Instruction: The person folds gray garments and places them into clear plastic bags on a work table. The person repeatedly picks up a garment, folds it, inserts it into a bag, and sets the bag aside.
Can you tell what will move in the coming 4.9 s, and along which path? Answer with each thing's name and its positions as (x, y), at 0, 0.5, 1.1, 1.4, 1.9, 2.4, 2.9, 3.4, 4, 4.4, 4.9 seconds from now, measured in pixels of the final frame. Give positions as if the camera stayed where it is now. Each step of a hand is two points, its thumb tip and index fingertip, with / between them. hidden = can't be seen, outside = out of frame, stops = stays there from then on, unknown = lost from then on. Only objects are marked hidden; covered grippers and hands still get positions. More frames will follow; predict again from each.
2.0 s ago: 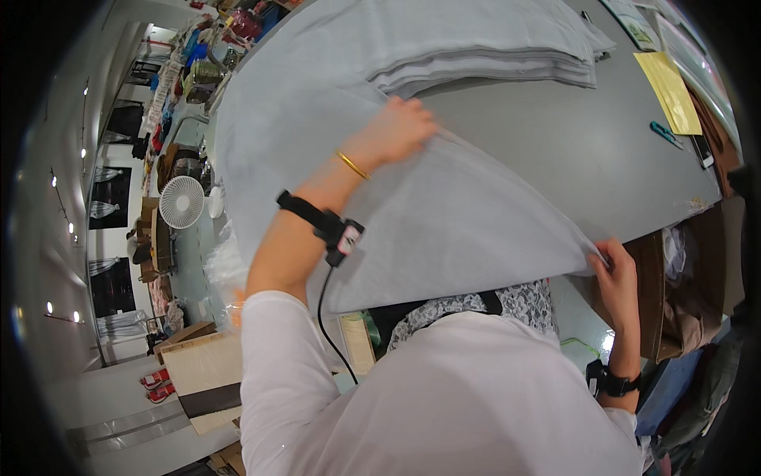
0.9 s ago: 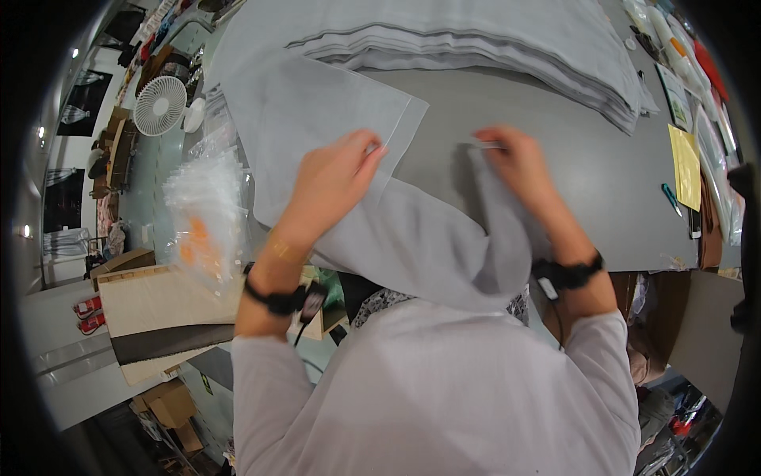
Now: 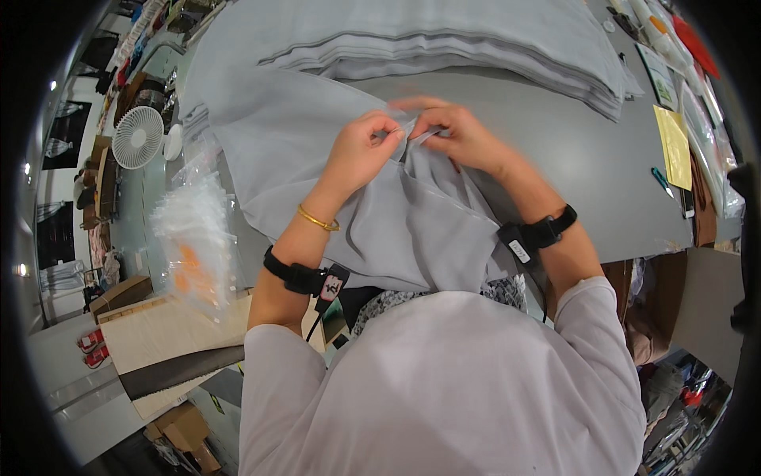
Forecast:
gray garment: (375, 202) (413, 159) (306, 48) (363, 129) (406, 125) (424, 150) (423, 202) (419, 177) (421, 196) (417, 168) (416, 183)
left hand: (396, 137)/(389, 139) (165, 197)/(162, 191) unknown
right hand: (427, 138)/(421, 137) (564, 13)/(556, 1) unknown

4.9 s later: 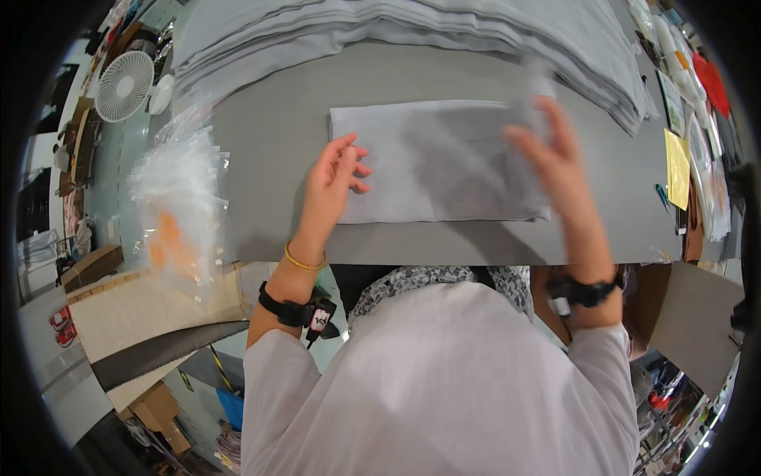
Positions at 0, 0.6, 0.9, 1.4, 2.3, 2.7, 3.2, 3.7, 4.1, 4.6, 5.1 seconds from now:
gray garment: (440, 161) (404, 154) (434, 146) (442, 139) (442, 139) (442, 139) (442, 139) (429, 147) (428, 170) (463, 193) (414, 148)
clear plastic zip bag: hidden hidden hidden (192, 197) (191, 195) (418, 255) (418, 245) (299, 67) (327, 128) (381, 142) (394, 142)
left hand: (359, 154)/(358, 139) (349, 160)/(343, 128) (354, 191)/(351, 169) (152, 188)/(153, 194) (215, 181)/(214, 181) (397, 223)/(403, 217) (343, 251)/(349, 236) (298, 116)/(299, 100) (374, 163)/(368, 146) (402, 181)/(422, 150) (449, 281)/(458, 240)
right hand: (512, 132)/(521, 107) (441, 193)/(448, 137) (481, 160)/(472, 109) outside outside/(540, 475) (449, 235)/(442, 228) (481, 241)/(477, 224) (435, 138)/(451, 91) (410, 176)/(411, 155) (451, 191)/(452, 177) (441, 193)/(414, 165)

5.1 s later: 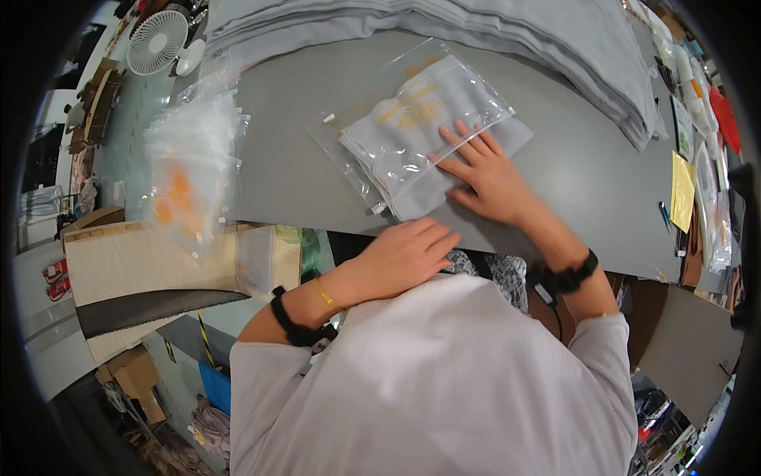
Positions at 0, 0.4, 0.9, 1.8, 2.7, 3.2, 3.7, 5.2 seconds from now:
gray garment: (428, 133) (402, 111) (392, 107) (404, 128) (410, 131) (320, 290) (267, 268) hidden
clear plastic zip bag: (410, 125) (401, 111) (394, 106) (403, 128) (409, 131) (314, 292) (265, 268) hidden
left hand: (447, 263)/(461, 223) (464, 240)/(447, 169) (445, 230)/(427, 167) (359, 208)/(367, 179) (376, 228)/(371, 214) (280, 316)/(277, 293) (262, 286)/(259, 285) outside
right hand: (449, 179)/(426, 149) (418, 142)/(394, 118) (398, 144)/(378, 114) (421, 214)/(409, 191) (528, 145)/(521, 135) (373, 170)/(366, 150) (470, 156)/(475, 157) (623, 155)/(626, 148)

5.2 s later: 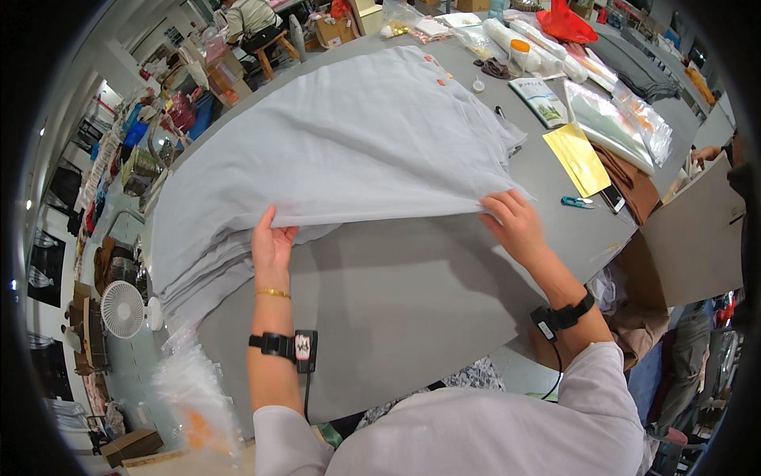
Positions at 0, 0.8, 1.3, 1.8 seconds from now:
gray garment: (345, 149) (314, 217) (266, 207) (222, 249)
left hand: (269, 208)/(279, 205) (352, 282)/(358, 259) (172, 110)/(198, 75) unknown
right hand: (490, 212)/(487, 205) (583, 287)/(576, 275) (474, 296)/(461, 254) (248, 314)/(256, 308)

